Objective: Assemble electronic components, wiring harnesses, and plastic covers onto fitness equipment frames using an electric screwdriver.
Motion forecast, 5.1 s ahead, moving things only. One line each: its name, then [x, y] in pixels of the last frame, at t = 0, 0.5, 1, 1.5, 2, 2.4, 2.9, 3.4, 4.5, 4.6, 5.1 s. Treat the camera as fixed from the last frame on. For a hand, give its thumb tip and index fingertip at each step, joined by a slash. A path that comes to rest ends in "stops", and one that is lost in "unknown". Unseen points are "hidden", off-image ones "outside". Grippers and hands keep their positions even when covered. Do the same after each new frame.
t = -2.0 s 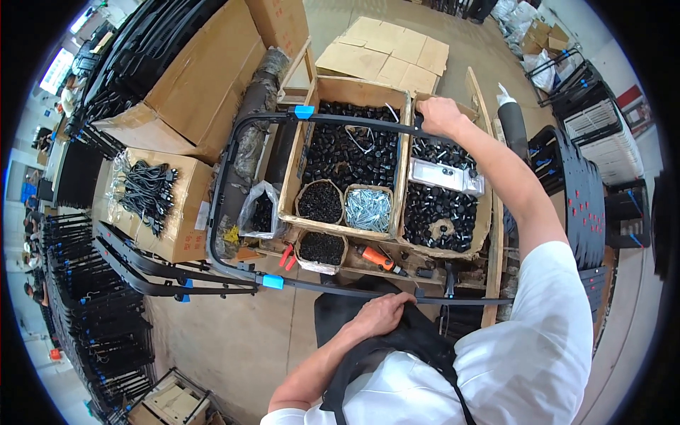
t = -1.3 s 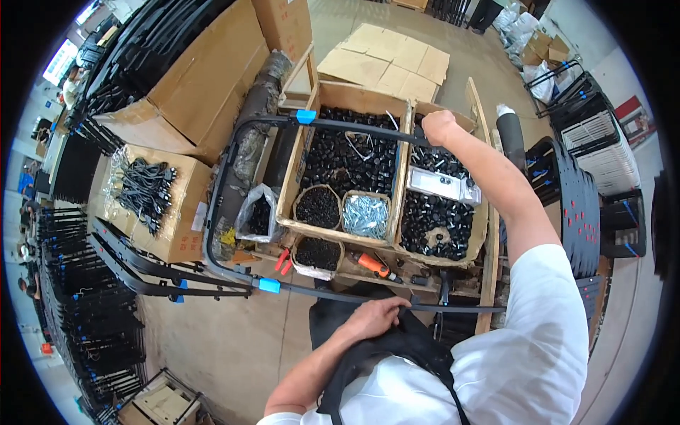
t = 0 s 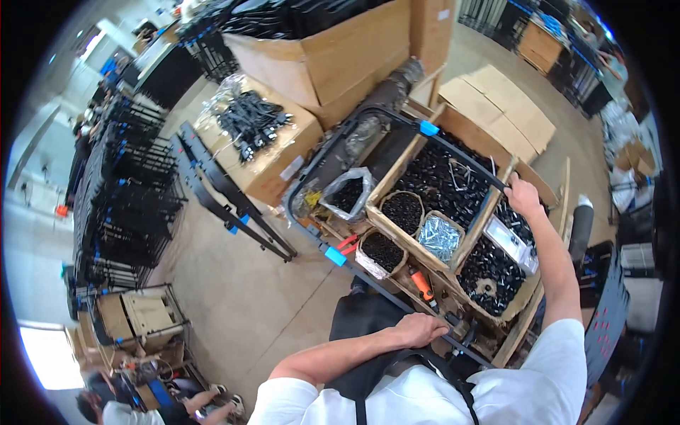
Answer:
black power cord: hidden hidden hidden [249, 114] [249, 113] [212, 76] [316, 172] [358, 232] stops
left hand: [443, 332]/[444, 326] [361, 230]/[364, 212] [250, 114]/[251, 117] [249, 112]/[250, 115] [251, 109]/[250, 115] [214, 76]/[217, 74] [314, 183]/[318, 196] [348, 245]/[342, 240] stops
right hand: [506, 192]/[510, 179] [440, 308]/[448, 303] [449, 329]/[462, 340] [438, 338]/[465, 334] [443, 335]/[462, 341] [461, 326]/[467, 333] [446, 319]/[453, 331] [450, 323]/[460, 329] stops

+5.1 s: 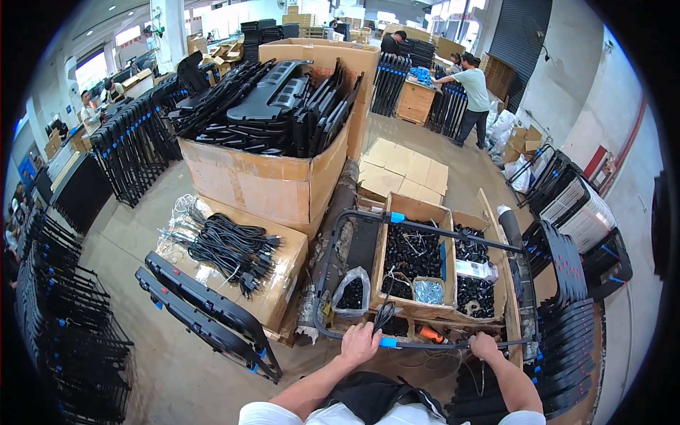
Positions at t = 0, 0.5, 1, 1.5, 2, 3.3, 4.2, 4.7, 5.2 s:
black power cord: [382, 318] [382, 318] [381, 319] [382, 318] [382, 319] [384, 319] [407, 346] [435, 369] [387, 398]
left hand: [380, 332]/[370, 333] [379, 333]/[369, 334] [379, 333]/[369, 335] [381, 333]/[370, 334] [379, 335]/[369, 335] [382, 334]/[374, 332] [405, 370]/[401, 383] [366, 389]/[354, 367] [369, 366]/[380, 366]
right hand: [469, 339]/[478, 339] [465, 342]/[474, 338] [465, 343]/[480, 343] [483, 360]/[485, 356] [477, 348]/[479, 344] [454, 334]/[463, 336] [456, 266]/[450, 268] [441, 330]/[433, 348] [407, 396]/[404, 403]

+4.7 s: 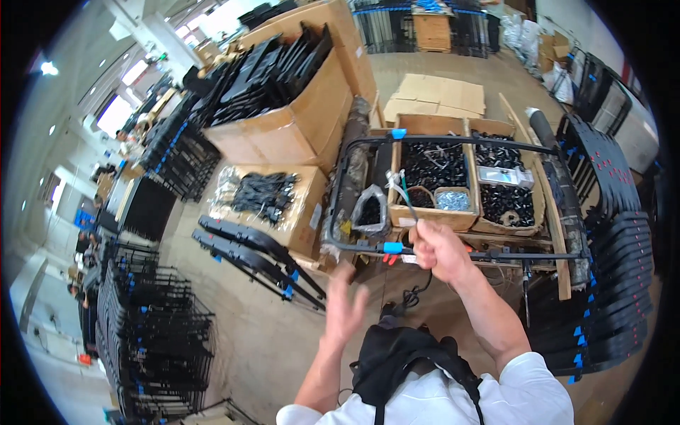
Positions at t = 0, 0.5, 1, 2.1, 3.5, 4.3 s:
black power cord: [422, 266] [380, 300] [378, 301] [360, 278] stops
left hand: [363, 291]/[350, 267] [354, 262]/[371, 265] [362, 272]/[366, 277] [357, 262]/[364, 266] [358, 264]/[360, 270] [358, 289]/[362, 299]
right hand: [422, 221]/[416, 241] [399, 299]/[402, 310] [377, 282]/[374, 286] [360, 279]/[358, 288] [364, 281]/[362, 291] [372, 287]/[378, 295]

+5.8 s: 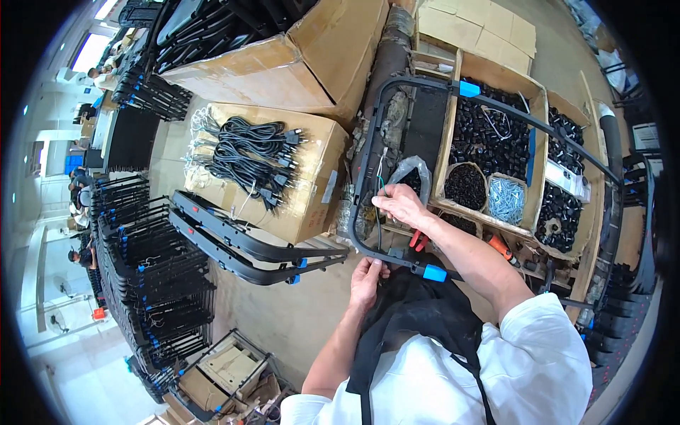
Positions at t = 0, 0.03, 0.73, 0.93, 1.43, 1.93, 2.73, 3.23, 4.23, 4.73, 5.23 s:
black power cord: [379, 228] [379, 228] [377, 234] [375, 236] [370, 238] [369, 246] [375, 253] [349, 274] [337, 276] [337, 278] [373, 260]
small black cord clip: hidden hidden hidden hidden [410, 190] [408, 267] [387, 255] [376, 257] [373, 259] [368, 263] [374, 264]
right hand: [373, 201]/[379, 205] [373, 202]/[379, 206] [406, 196]/[408, 195] [404, 197]/[410, 196] [412, 199]/[408, 195] [404, 276]/[408, 270] [391, 253]/[387, 252] [379, 264]/[376, 254] [374, 267]/[371, 260] [371, 268]/[370, 264] [399, 283]/[413, 269]

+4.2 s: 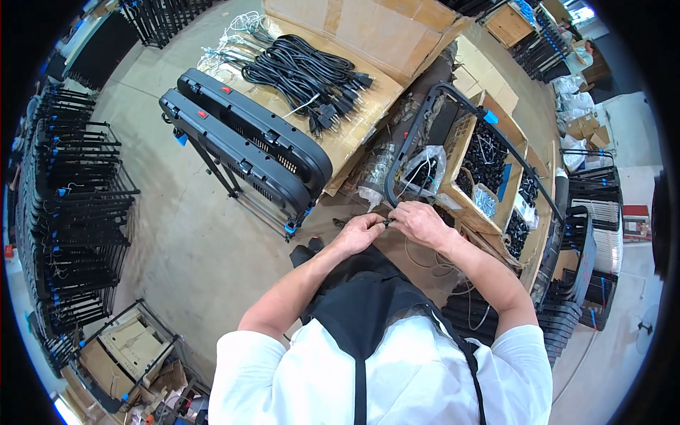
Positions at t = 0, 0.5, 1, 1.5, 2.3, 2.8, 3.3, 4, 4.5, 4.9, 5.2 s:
black power cord: [391, 216] [389, 220] [396, 220] [399, 220] [397, 207] [397, 207] [408, 191] [445, 173] stops
small black cord clip: [387, 221] [383, 224] [376, 231] [382, 231] [382, 223] [381, 220] hidden hidden hidden hidden hidden
red-handled pliers: [418, 214] [418, 214] [418, 214] [415, 215] [404, 250] [413, 253] [414, 258] [400, 245] [411, 264] [408, 219] [407, 221]
left hand: [383, 226]/[384, 227] [381, 226]/[381, 230] [373, 233]/[372, 238] [382, 231]/[383, 239] [381, 225]/[380, 230] [382, 222]/[383, 228] [396, 194]/[391, 196] [411, 194]/[396, 190] [414, 193]/[398, 190] [424, 111]/[416, 110] outside
right hand: [395, 226]/[394, 218] [391, 226]/[391, 223] [391, 256]/[403, 246] [407, 216]/[413, 221] [383, 273]/[399, 246] [385, 273]/[404, 241] [381, 270]/[404, 242] [373, 254]/[399, 233] [386, 266]/[387, 262] [392, 221]/[392, 222] [380, 247]/[381, 249]

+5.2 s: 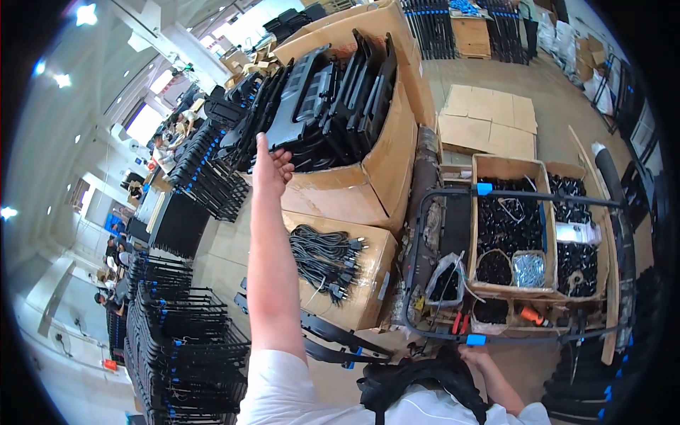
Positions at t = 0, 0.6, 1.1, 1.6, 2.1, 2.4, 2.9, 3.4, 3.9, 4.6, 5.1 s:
black vented plastic cover: [300, 98] [381, 94] [450, 253] [451, 259] [442, 243] stops
orange electric screwdriver: [532, 316] [532, 316] [532, 316] [532, 316] [532, 316] [532, 316] [540, 321] [548, 363] [580, 321] [512, 270] [472, 243]
handful of small black screws: hidden hidden hidden hidden hidden [490, 319] [488, 322] [503, 319] [507, 298] [471, 280] [449, 269]
left hand: [269, 135]/[287, 150] [375, 165]/[387, 169] [405, 316]/[410, 325] [420, 290]/[425, 295] [494, 318]/[505, 321] [482, 325]/[487, 325] [497, 318]/[490, 322] [510, 320]/[506, 321] [510, 282]/[511, 292] [469, 266]/[474, 270] [442, 257]/[450, 259]
right hand: [461, 352]/[463, 353] [500, 276]/[492, 270] [457, 266]/[459, 266] [452, 279]/[460, 276] [516, 371]/[512, 371] [521, 351]/[517, 353] [531, 317]/[528, 322] [538, 360]/[539, 353] [557, 326]/[572, 302] [500, 279]/[508, 253] [466, 256]/[473, 231]

